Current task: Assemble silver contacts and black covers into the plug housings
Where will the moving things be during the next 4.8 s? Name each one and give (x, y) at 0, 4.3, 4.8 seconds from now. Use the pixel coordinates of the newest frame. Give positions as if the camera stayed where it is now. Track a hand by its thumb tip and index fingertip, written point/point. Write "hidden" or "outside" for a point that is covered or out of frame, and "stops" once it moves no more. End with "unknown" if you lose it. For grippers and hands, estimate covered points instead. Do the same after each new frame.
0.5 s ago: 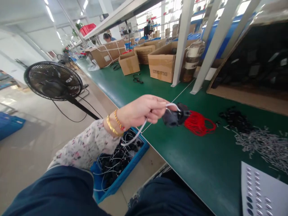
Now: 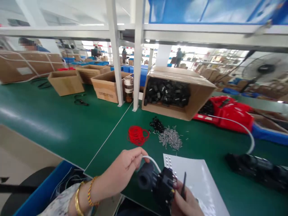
black tweezers: hidden (146, 113) (159, 117)

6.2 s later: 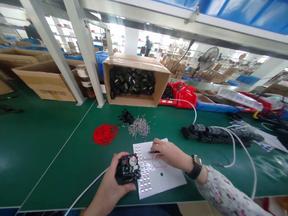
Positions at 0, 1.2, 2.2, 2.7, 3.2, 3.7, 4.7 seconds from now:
black plug housing with white cable: (129, 168) (128, 168) (128, 168) (122, 174) (124, 170) (124, 170) (123, 174)
black tweezers: (155, 152) (170, 139) (168, 138) (128, 175) (140, 160) (138, 172) (132, 148)
thin red rubber ring: (159, 160) (157, 153) (157, 138) (116, 179) (129, 168) (122, 170) (127, 162)
left hand: (136, 184)/(126, 155) (135, 181)/(126, 154) (135, 185)/(127, 156) (136, 185)/(130, 159) (134, 189)/(127, 158) (134, 189)/(127, 158) (131, 191)/(127, 161)
right hand: (158, 154)/(153, 154) (161, 150)/(164, 149) (162, 141)/(164, 144) (129, 177)/(128, 183) (137, 160)/(136, 163) (134, 173)/(133, 179) (128, 155)/(132, 157)

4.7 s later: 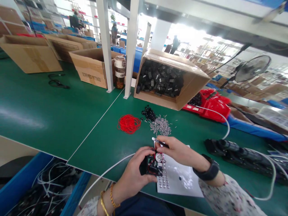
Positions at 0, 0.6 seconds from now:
black tweezers: (162, 143) (154, 143)
thin red rubber ring: (156, 154) (150, 160)
left hand: (162, 182)/(156, 154) (160, 179)/(146, 148)
right hand: (157, 149)/(161, 152) (151, 147)/(155, 153)

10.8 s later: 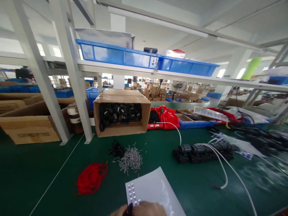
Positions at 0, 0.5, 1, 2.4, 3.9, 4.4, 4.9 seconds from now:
black plug housing with white cable: hidden hidden outside outside (122, 210) stops
black tweezers: hidden hidden (143, 203) (158, 190) (147, 199) stops

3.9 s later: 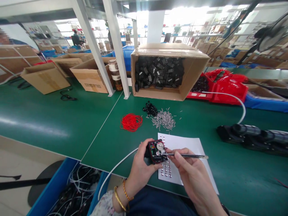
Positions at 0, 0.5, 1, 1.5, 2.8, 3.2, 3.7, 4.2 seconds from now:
black tweezers: (184, 155) (184, 155) (183, 155) (184, 154) (185, 163) (188, 160) (197, 162) (186, 159)
left hand: (162, 166)/(152, 141) (163, 166)/(153, 141) (162, 165)/(150, 140) (160, 161)/(152, 145) (158, 162)/(149, 146) (158, 161)/(151, 146) (157, 163)/(158, 153) (161, 166)/(150, 143)
right hand: (176, 152)/(176, 154) (174, 152)/(173, 154) (174, 152)/(172, 153) (173, 150)/(172, 151) (167, 157)/(166, 157) (170, 157)/(170, 156) (186, 156)/(186, 154) (174, 156)/(174, 157)

